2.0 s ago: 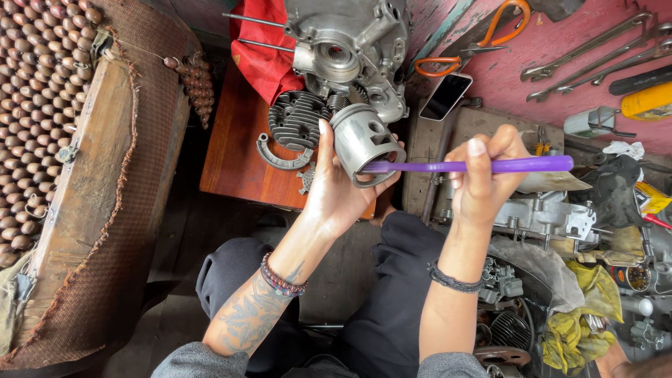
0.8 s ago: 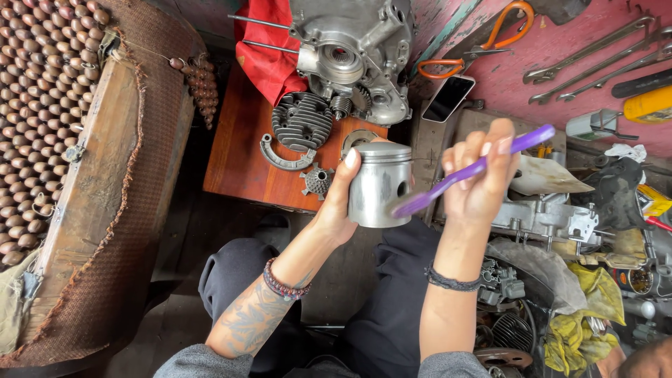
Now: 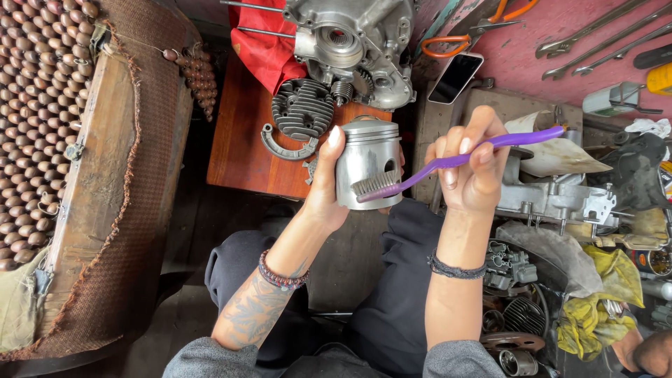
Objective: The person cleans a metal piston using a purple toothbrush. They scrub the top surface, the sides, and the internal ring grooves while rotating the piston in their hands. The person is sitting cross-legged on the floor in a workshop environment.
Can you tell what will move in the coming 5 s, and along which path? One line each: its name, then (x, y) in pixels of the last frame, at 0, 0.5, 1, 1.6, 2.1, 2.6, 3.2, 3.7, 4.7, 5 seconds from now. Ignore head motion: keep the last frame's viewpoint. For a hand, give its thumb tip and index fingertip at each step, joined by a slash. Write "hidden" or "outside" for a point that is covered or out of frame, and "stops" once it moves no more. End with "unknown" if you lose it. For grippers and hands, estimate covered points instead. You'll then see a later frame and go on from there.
silver metal piston: (369, 165) (368, 164) (362, 169) (366, 169) (368, 171) (367, 169) (374, 178) (359, 165) (268, 151) (259, 151)
purple toothbrush: (460, 160) (465, 160) (470, 164) (477, 151) (483, 140) (496, 137) (483, 147) (512, 138) (386, 179) (378, 177)
left hand: (337, 124)/(383, 130) (342, 125)/(383, 129) (331, 121)/(386, 119) (346, 121)/(390, 124) (346, 126)/(388, 126) (346, 123)/(391, 125) (354, 144)/(393, 147) (331, 132)/(381, 134) (210, 120)/(285, 113) (198, 120)/(278, 113)
right hand: (489, 146)/(469, 149) (487, 140)/(470, 150) (496, 147)/(477, 155) (502, 128)/(487, 140) (513, 113)/(497, 127) (531, 114)/(510, 128) (521, 130)/(493, 136) (550, 106)/(513, 132) (314, 166)/(319, 154) (309, 164)/(313, 153)

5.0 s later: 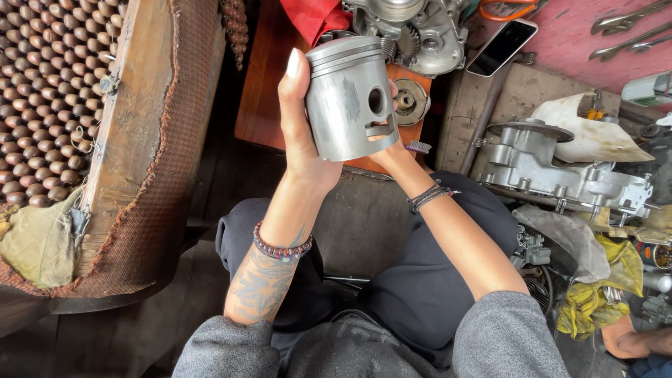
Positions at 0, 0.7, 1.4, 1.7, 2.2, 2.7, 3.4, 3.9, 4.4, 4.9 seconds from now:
silver metal piston: (351, 99) (325, 99) (328, 96) (321, 94) (326, 93) (338, 92) (329, 89) (325, 94) (324, 93) (307, 89)
purple toothbrush: (417, 147) (407, 143) (410, 145) (377, 118) (409, 137) (422, 134) (416, 154) (417, 144) (420, 148) (413, 145)
left hand: (296, 54)/(375, 57) (264, 58)/(360, 69) (263, 56)/(363, 63) (253, 52)/(356, 60) (266, 51)/(349, 57) (282, 50)/(335, 50) (268, 49)/(344, 50) (263, 53)/(314, 63) (261, 53)/(309, 64) (242, 47)/(326, 59)
right hand: (344, 127)/(350, 115) (351, 126)/(355, 122) (357, 124)/(362, 118) (364, 129)/(383, 133) (387, 134)/(414, 137) (394, 130)/(390, 127) (356, 144)/(365, 127) (352, 97)/(352, 103) (371, 98)/(381, 85) (371, 113)/(379, 121)

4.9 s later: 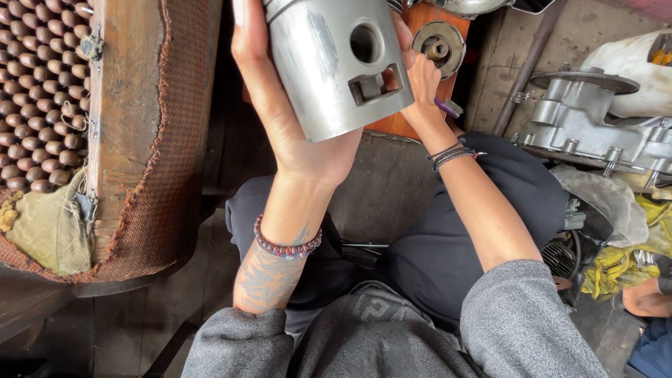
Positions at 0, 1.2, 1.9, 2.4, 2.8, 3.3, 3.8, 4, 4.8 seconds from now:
silver metal piston: (338, 63) (494, 93) (535, 110) (513, 64) (558, 70) (542, 75) (549, 81) (550, 80) (544, 80)
purple toothbrush: (445, 106) (656, 27) outside (665, 4) outside outside (629, 24) (668, 2) (667, 18)
left hand: (243, 2)/(366, 15) (476, 40)/(513, 44) (550, 75)/(559, 68) (511, 43)/(521, 16) (589, 121)/(569, 16) (580, 123)/(575, 25) (586, 130)/(583, 30) (588, 128)/(587, 26) (581, 126)/(579, 27)
right hand: (396, 68)/(406, 78) outside outside outside outside outside outside outside outside

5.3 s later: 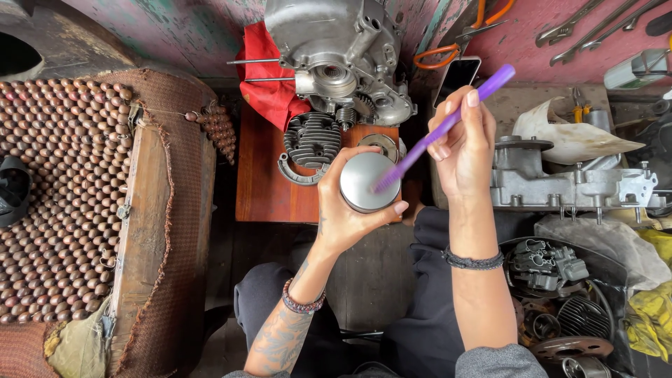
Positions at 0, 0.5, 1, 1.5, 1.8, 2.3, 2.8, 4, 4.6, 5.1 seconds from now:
silver metal piston: (370, 183) (371, 185) (378, 194) (393, 245) (389, 238) (394, 235) (387, 231) (364, 211) (363, 212) (358, 218)
purple toothbrush: (444, 127) (444, 134) (431, 151) (441, 167) (432, 171) (437, 155) (435, 147) (429, 155) (437, 154) (449, 145)
left hand: (406, 205)/(376, 151) (405, 208)/(377, 152) (410, 223)/(389, 160) (399, 287)/(423, 226) (399, 279)/(420, 216) (405, 279)/(424, 218) (393, 276)/(420, 212) (322, 181)/(399, 176) (327, 174)/(400, 180) (323, 174)/(387, 177)
right hand: (471, 93)/(451, 111) (467, 94)/(449, 116) (450, 105)/(437, 126) (449, 119)/(437, 144) (444, 119)/(434, 144) (449, 108)/(435, 133) (459, 102)/(443, 122) (460, 110)/(439, 131) (463, 110)/(443, 132) (471, 104)/(452, 125)

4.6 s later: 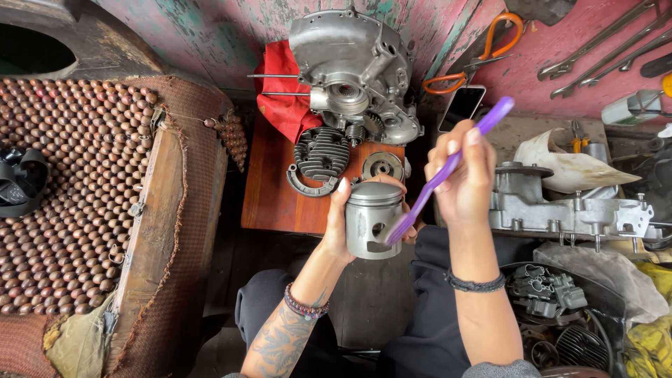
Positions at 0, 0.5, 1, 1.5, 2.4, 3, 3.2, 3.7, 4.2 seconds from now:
silver metal piston: (374, 220) (368, 227) (370, 230) (371, 229) (382, 208) (386, 221) (386, 235) (381, 222) (383, 220)
purple toothbrush: (446, 170) (458, 162) (447, 163) (438, 177) (465, 157) (451, 175) (468, 159) (481, 163) (499, 162)
left hand: (342, 182)/(410, 192) (338, 183)/(397, 190) (350, 175)/(406, 195) (351, 174)/(407, 195) (345, 190)/(388, 167) (347, 200)/(394, 188) (344, 195)/(400, 195) (351, 181)/(394, 188) (350, 181)/(393, 195)
right hand: (473, 131)/(452, 150) (480, 126)/(461, 144) (472, 127)/(454, 145) (460, 135)/(442, 155) (509, 127)/(479, 142) (476, 133)/(462, 152) (488, 125)/(473, 144) (509, 129)/(489, 151) (531, 127)/(511, 148)

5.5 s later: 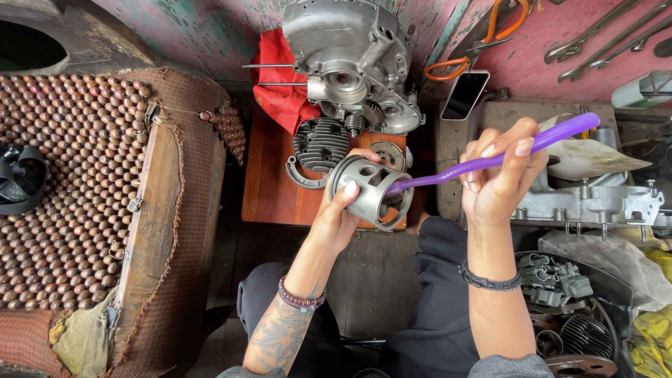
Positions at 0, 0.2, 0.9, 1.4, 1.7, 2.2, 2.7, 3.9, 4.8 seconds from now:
silver metal piston: (371, 193) (367, 188) (376, 291) outside outside outside outside outside outside
purple toothbrush: (491, 161) (500, 159) (490, 324) outside outside outside outside outside outside
left hand: (355, 186)/(376, 161) (353, 182)/(369, 157) (355, 306)/(369, 255) outside outside outside outside outside/(406, 369) outside/(401, 369)
right hand: (526, 140)/(497, 157) (531, 141)/(503, 158) (471, 334)/(464, 309) outside outside outside outside outside outside

